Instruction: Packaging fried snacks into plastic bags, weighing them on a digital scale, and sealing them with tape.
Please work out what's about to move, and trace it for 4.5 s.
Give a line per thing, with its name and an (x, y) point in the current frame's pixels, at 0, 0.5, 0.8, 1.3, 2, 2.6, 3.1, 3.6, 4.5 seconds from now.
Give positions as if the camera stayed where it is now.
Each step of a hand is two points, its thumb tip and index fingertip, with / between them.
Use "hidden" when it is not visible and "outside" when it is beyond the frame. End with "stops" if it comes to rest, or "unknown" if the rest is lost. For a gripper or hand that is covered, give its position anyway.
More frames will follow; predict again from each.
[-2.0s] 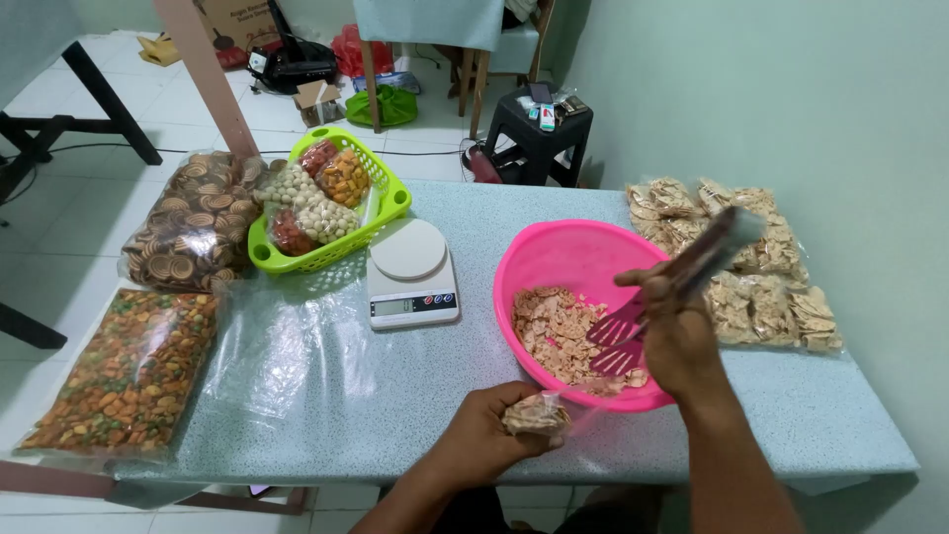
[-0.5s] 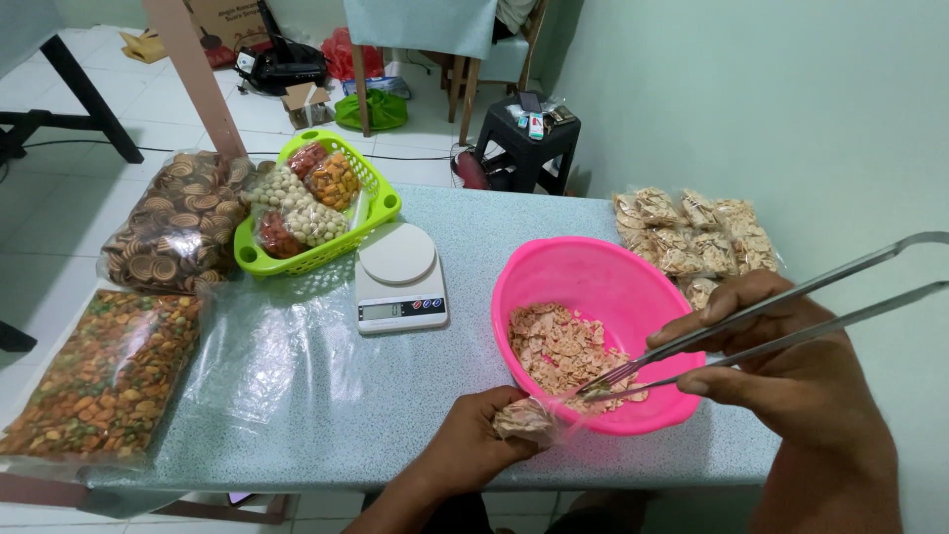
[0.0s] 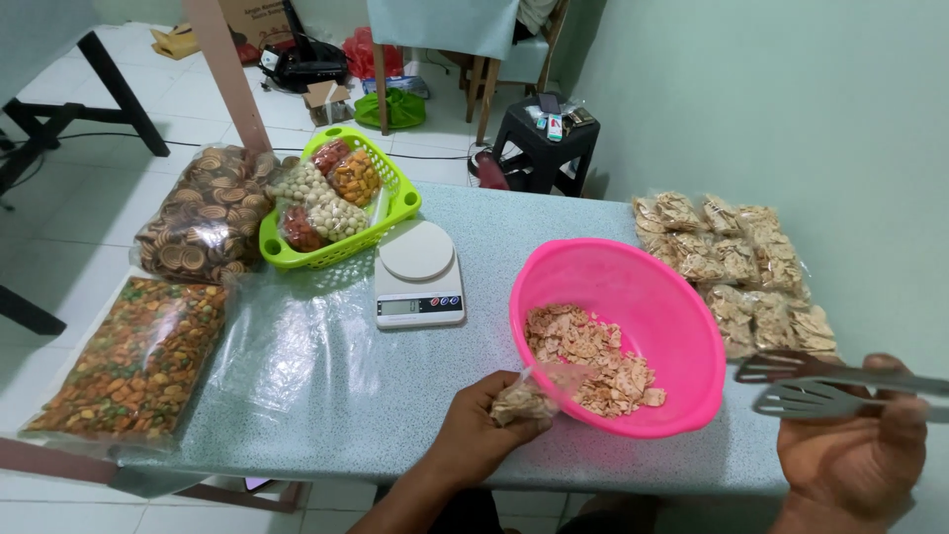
metal serving tongs: (860, 392) (820, 432) (790, 427) (783, 426) (781, 425) (781, 424) (777, 425) (781, 431) (765, 384)
small plastic bag filled with fried chips: (526, 399) (488, 383) (460, 318) (425, 228) (424, 231) (423, 232) (422, 232) (423, 234) (415, 236)
left hand: (549, 425)/(541, 397) (484, 343)/(484, 355) (449, 272)/(459, 283) (396, 235)/(397, 235) (372, 239)/(373, 269) (377, 242)/(359, 280) (385, 257)/(384, 276) (395, 270)/(394, 274) (362, 250)/(362, 279)
right hand: (904, 402)/(873, 360) (853, 435)/(812, 417) (802, 402)/(800, 413) (801, 404)/(787, 400) (795, 401)/(792, 400) (793, 402)/(783, 398) (787, 401)/(780, 405) (827, 434)/(794, 415) (785, 386)/(800, 379)

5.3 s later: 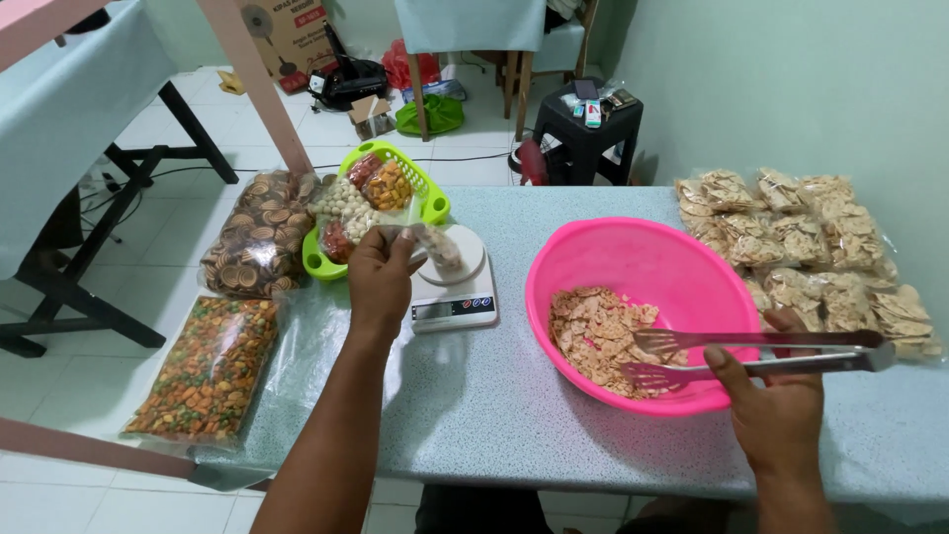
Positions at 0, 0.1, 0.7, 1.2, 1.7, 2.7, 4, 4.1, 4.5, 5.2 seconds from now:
metal serving tongs: (759, 356) (719, 341) (660, 321) stops
small plastic bag filled with fried chips: (439, 249) (439, 249) (539, 418) (574, 454) (587, 455) (569, 468) (811, 370) (809, 356) (766, 275) (773, 282)
left hand: (407, 233)/(414, 241) (415, 232)/(423, 235) (540, 367)/(546, 374) (587, 430)/(599, 421) (565, 446)/(578, 436) (544, 435)/(543, 396) (538, 477)/(542, 448) (534, 476)/(543, 446) unknown
right hand: (713, 351)/(761, 318) (721, 338)/(783, 308) (647, 449)/(664, 387) (597, 443)/(603, 434) (616, 457)/(621, 448) (579, 499)/(581, 438) (798, 383)/(811, 370) (797, 367)/(806, 360) (766, 281)/(809, 277) (796, 355)/(804, 368)

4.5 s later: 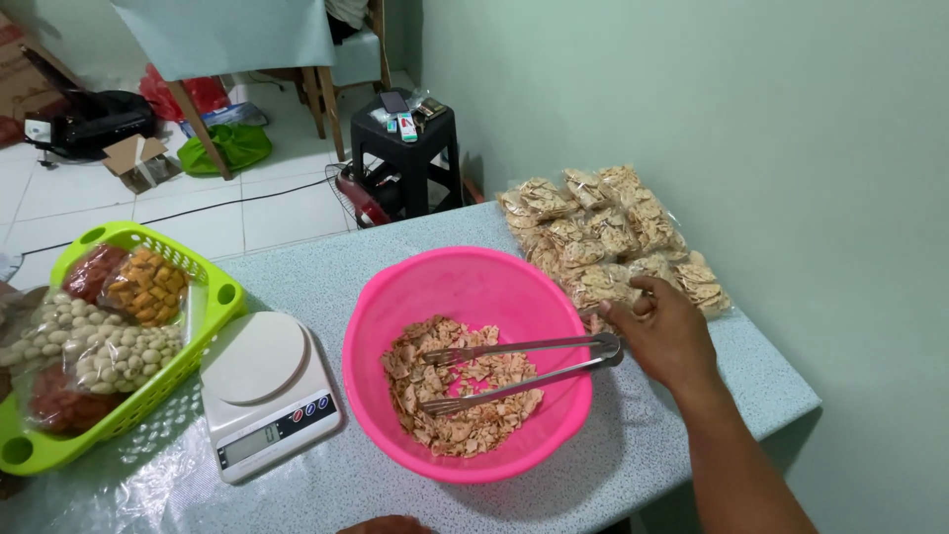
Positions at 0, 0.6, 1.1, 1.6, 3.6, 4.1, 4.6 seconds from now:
small clear plastic bag: hidden hidden hidden hidden outside outside (475, 448)
right hand: (604, 305)/(635, 286) (645, 364)/(654, 373) (679, 358)/(692, 390) (679, 355)/(684, 384) unknown

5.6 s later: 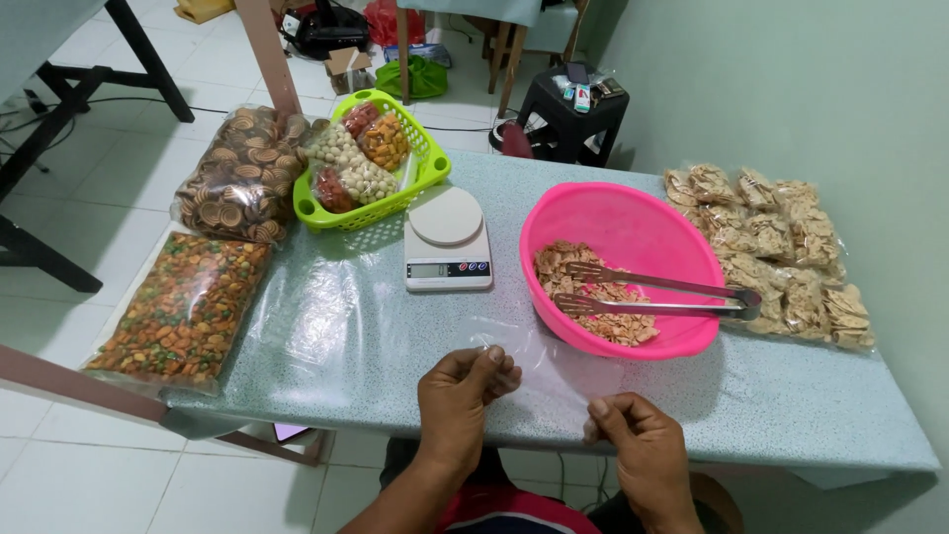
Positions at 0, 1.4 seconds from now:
small clear plastic bag: (549, 371) (576, 419)
left hand: (498, 352)/(503, 355) (569, 412)/(560, 413)
right hand: (595, 402)/(592, 424) (587, 425)/(598, 386)

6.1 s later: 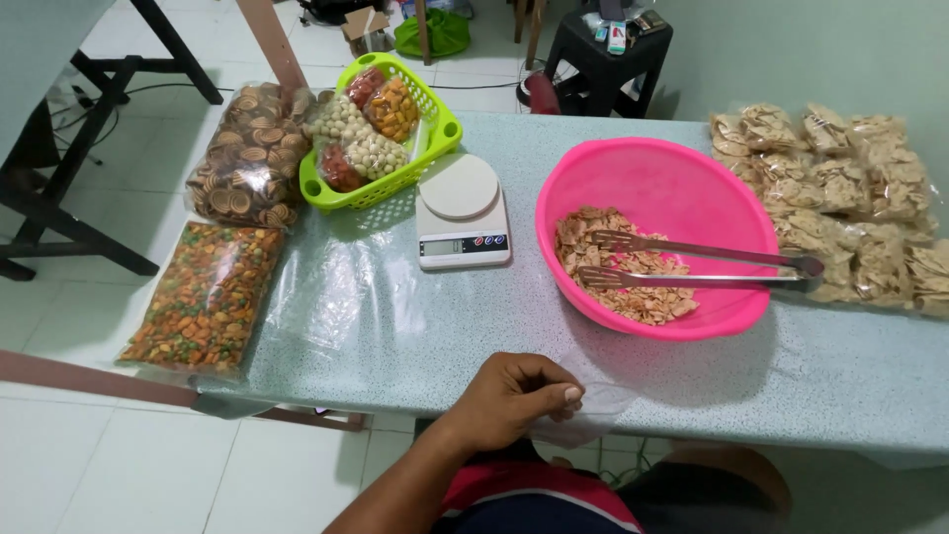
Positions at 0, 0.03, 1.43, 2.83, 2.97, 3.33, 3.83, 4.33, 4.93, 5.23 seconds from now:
metal serving tongs: (700, 263) (700, 263) (700, 263) (700, 263) (700, 263) (700, 263) (700, 263) (695, 256) (650, 211) (657, 177)
small clear plastic bag: (589, 411) (587, 412) (589, 374) (581, 348) (584, 343) (588, 343) (584, 354) (587, 351) (591, 345) (599, 344)
left hand: (574, 392)/(581, 394) (573, 392)/(580, 394) (584, 375)/(582, 381) (585, 350)/(590, 356) (586, 354)/(569, 356) (586, 360)/(588, 360) (581, 360)/(581, 358) (578, 353)/(576, 352) stops

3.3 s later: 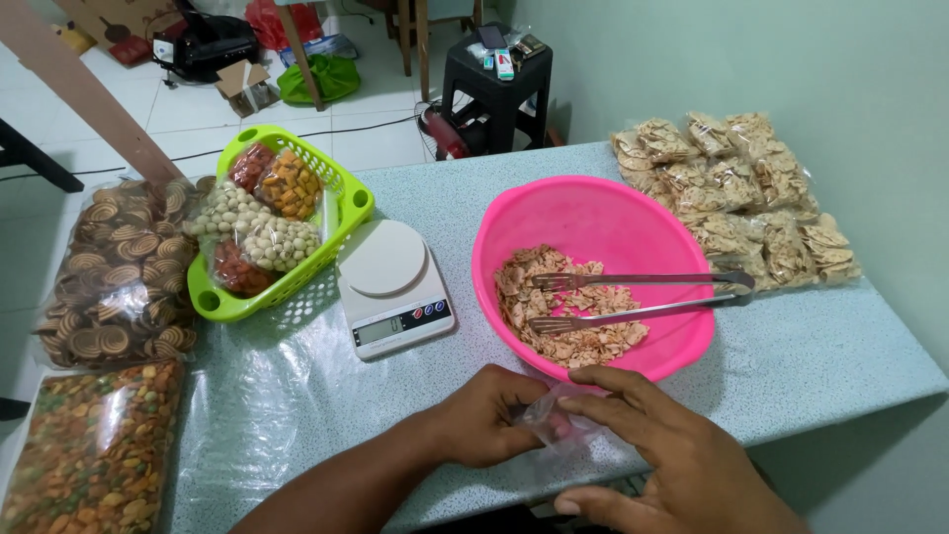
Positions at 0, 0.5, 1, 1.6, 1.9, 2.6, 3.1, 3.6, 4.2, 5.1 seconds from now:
metal serving tongs: (642, 297) (642, 297) (636, 290) (585, 257) (585, 225) (665, 215) (757, 272) (712, 297) (673, 317) (548, 319)
small clear plastic bag: (560, 420) (557, 425) (559, 420) (561, 411) (568, 407) (556, 400) (545, 412) (542, 405) (553, 403) (566, 394)
left hand: (563, 438)/(563, 433) (556, 435)/(555, 428) (551, 426)/(547, 422) (552, 419)/(549, 418) (554, 417)/(549, 415) (552, 409)/(544, 409) (554, 409)/(543, 410) (552, 409)/(531, 416) (554, 411)/(544, 417) (550, 413)/(563, 399)
right hand: (568, 506)/(565, 400) (692, 364)/(721, 321) (684, 303)/(685, 259) (552, 294)/(557, 275) (551, 253)/(563, 221) (620, 245)/(623, 225) (725, 307)/(725, 246) (637, 364)/(620, 328) (615, 381)/(587, 327) (574, 362)/(575, 330)

